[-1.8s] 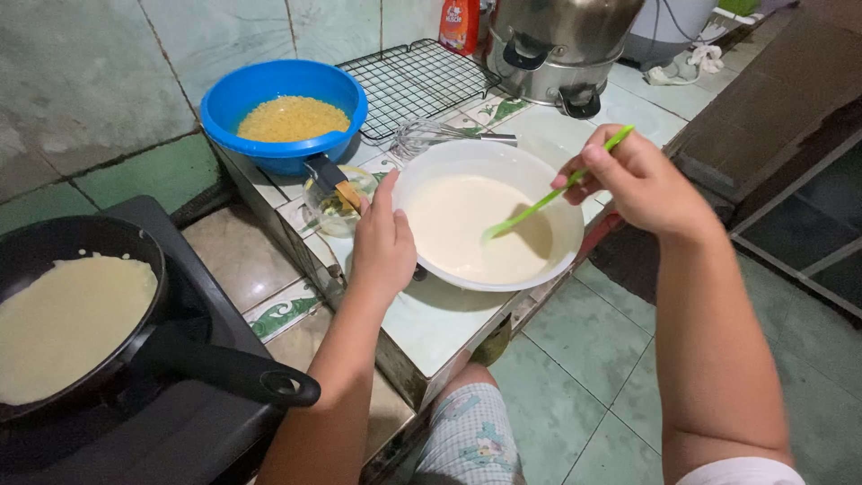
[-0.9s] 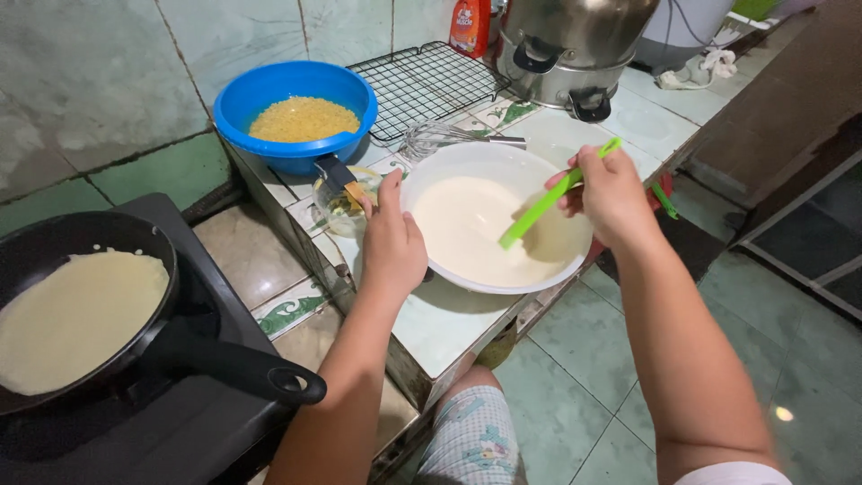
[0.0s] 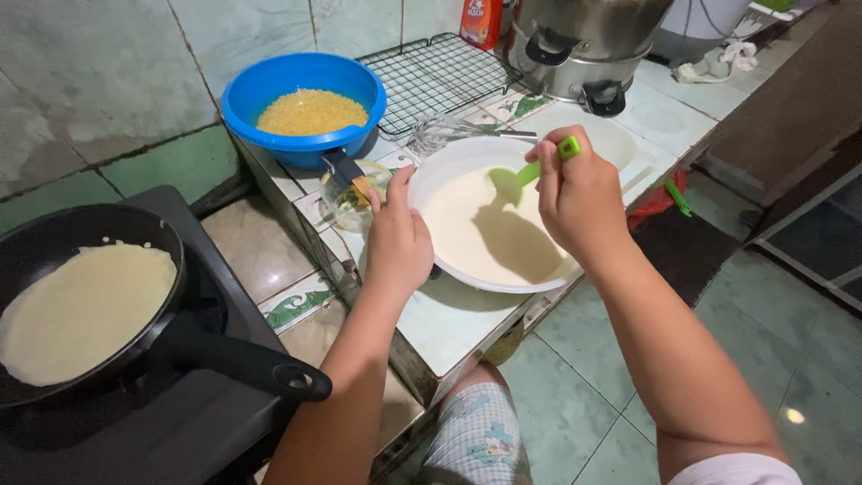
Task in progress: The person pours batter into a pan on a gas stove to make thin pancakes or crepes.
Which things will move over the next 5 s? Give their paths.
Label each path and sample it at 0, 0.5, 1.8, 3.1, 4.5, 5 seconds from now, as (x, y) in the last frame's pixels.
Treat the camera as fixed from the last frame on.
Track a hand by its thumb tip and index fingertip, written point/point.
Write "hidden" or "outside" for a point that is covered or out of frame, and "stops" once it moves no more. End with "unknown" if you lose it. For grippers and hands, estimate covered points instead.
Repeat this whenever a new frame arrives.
green plastic ladle: (528, 172) (530, 200) (560, 206) (501, 181) (580, 199) (572, 165)
left hand: (414, 212)/(408, 165) (412, 213)/(414, 171) (410, 211)/(416, 176) (409, 214)/(415, 176) (410, 213)/(420, 183) (410, 213)/(421, 182)
right hand: (541, 145)/(545, 147) (570, 146)/(554, 165) (606, 152)/(591, 170) (532, 156)/(534, 157) (619, 135)/(608, 162) (680, 118)/(660, 128)

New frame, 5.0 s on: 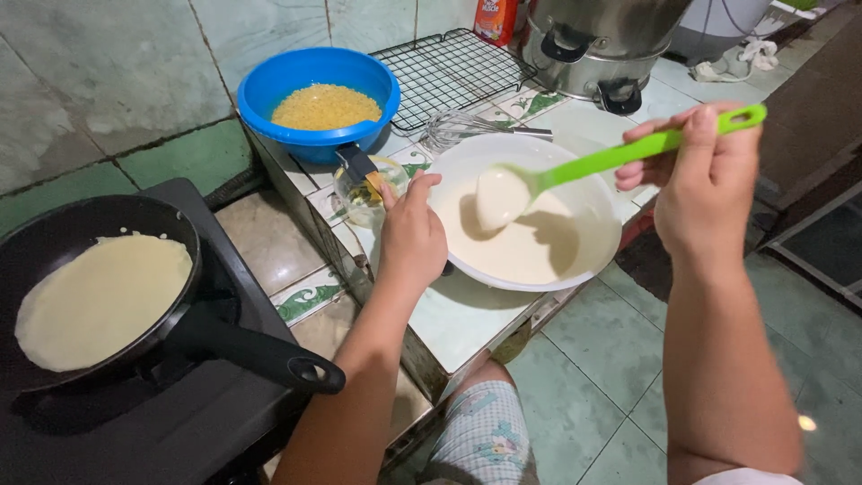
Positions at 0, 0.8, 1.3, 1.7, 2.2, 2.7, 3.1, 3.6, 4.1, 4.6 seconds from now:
green plastic ladle: (593, 163) (535, 172) (574, 216) (533, 182) (580, 190) (567, 128) (598, 145) (624, 200) (567, 176) (505, 163)
right hand: (708, 116)/(685, 127) (568, 150)/(573, 151) (645, 164)/(628, 179) (569, 149)/(569, 155) (621, 142)/(628, 148) (597, 105)/(629, 89) (648, 122)/(679, 107) (679, 162)/(720, 147) (588, 127)/(615, 121) (505, 145)/(525, 135)

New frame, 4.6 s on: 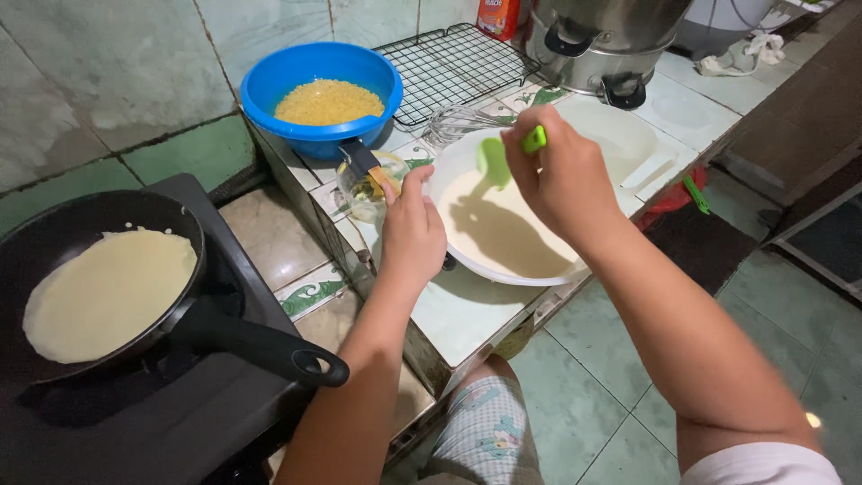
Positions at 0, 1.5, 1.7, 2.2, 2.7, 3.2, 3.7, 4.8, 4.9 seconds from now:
green plastic ladle: (504, 154) (534, 167) (572, 164) (583, 201) (592, 156) (540, 217) (420, 203) stops
black frying pan: (117, 294) (117, 294) (117, 294) (117, 294) (117, 294) (117, 294) (117, 294) (79, 276) (78, 274)
left hand: (425, 199)/(430, 167) (427, 201)/(436, 177) (426, 201)/(436, 176) (427, 204)/(434, 174) (442, 208)/(426, 178) (544, 472)/(546, 451) outside outside outside
right hand: (505, 137)/(525, 126) (557, 143)/(576, 135) (596, 136)/(610, 132) (628, 161)/(629, 166) (666, 123)/(695, 124) (640, 199)/(619, 185) unknown

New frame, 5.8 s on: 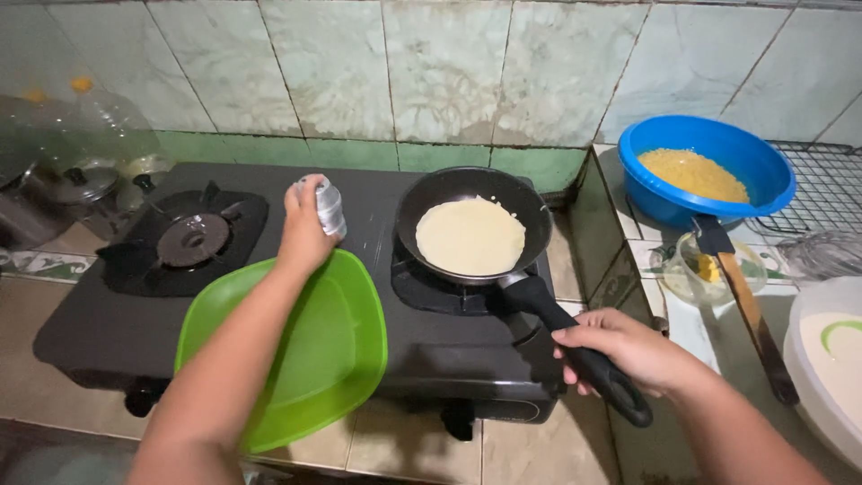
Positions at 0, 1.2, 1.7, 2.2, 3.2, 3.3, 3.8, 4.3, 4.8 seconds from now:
stack of small metal molds: (325, 207) (310, 194) stops
left hand: (339, 237)/(319, 176) (183, 455)/(133, 449) (462, 442)/(458, 456) (463, 430)/(455, 453) stops

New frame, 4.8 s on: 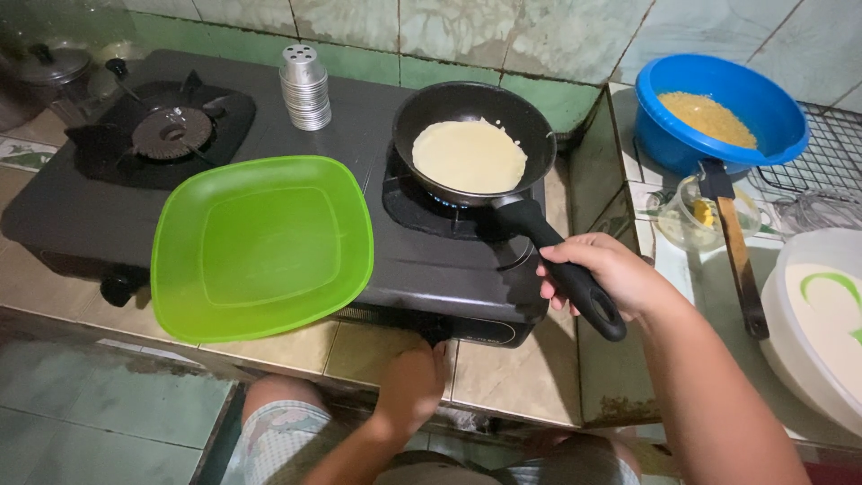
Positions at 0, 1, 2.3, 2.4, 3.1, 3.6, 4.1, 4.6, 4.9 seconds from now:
black frying pan: (475, 152) (476, 153) (472, 155) (472, 149) (266, 175) (274, 175) (456, 118) (490, 147) (509, 150)
thin cooked crepe: (469, 156) (469, 156) (472, 160) (474, 156) (267, 210) (309, 239) stops
green square plastic plate: (263, 248) (263, 248) (276, 250) (284, 246) (312, 240) stops
left hand: (444, 346)/(433, 367) (442, 345)/(433, 368) (169, 313)/(173, 289) (191, 313)/(185, 284) (35, 396)/(77, 359) (109, 383)/(163, 357) (199, 332)/(166, 307) (502, 221)/(512, 253) (528, 231)/(532, 252)
right hand: (549, 249)/(546, 273) (548, 250)/(543, 274) (524, 276)/(513, 272) (520, 281)/(513, 276) (412, 292)/(422, 253) (414, 278)/(423, 240) (520, 241)/(499, 252) (515, 240)/(500, 262) (519, 244)/(504, 280)

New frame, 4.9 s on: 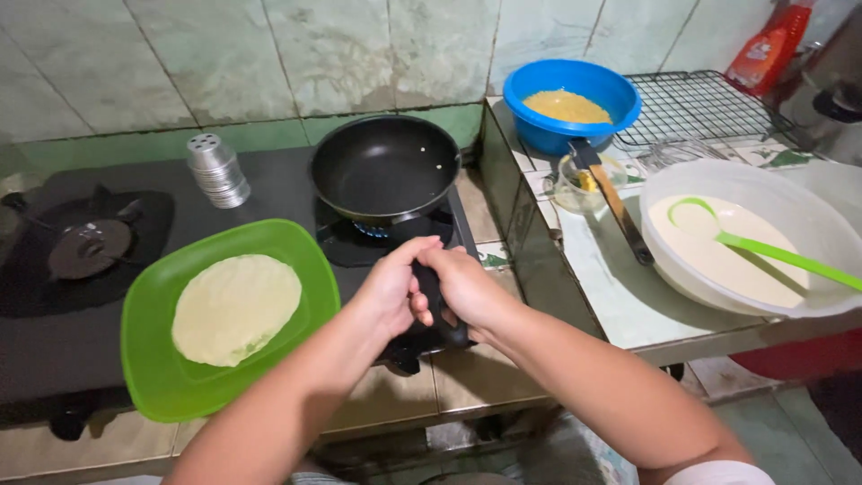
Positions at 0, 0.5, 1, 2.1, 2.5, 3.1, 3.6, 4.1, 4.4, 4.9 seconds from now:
green plastic ladle: (761, 249) (761, 249) (823, 262) outside (858, 229) (851, 205) outside (854, 158) (693, 167) (600, 139)
black frying pan: (387, 175) (381, 144) (501, 156) (582, 225) (582, 230) (583, 229) (586, 230) (581, 234) (581, 232) (531, 214)
left hand: (429, 238)/(439, 255) (421, 226)/(425, 242) (480, 266)/(462, 280) (539, 333)/(521, 344) (539, 341)/(519, 352) (542, 344)/(523, 353) (542, 343)/(523, 351) (538, 345)/(517, 356) (537, 346)/(509, 364) (473, 361)/(457, 372)
right hand: (421, 251)/(418, 286) outside outside outside outside outside outside outside (836, 100)/(799, 118) (690, 81)/(676, 87)

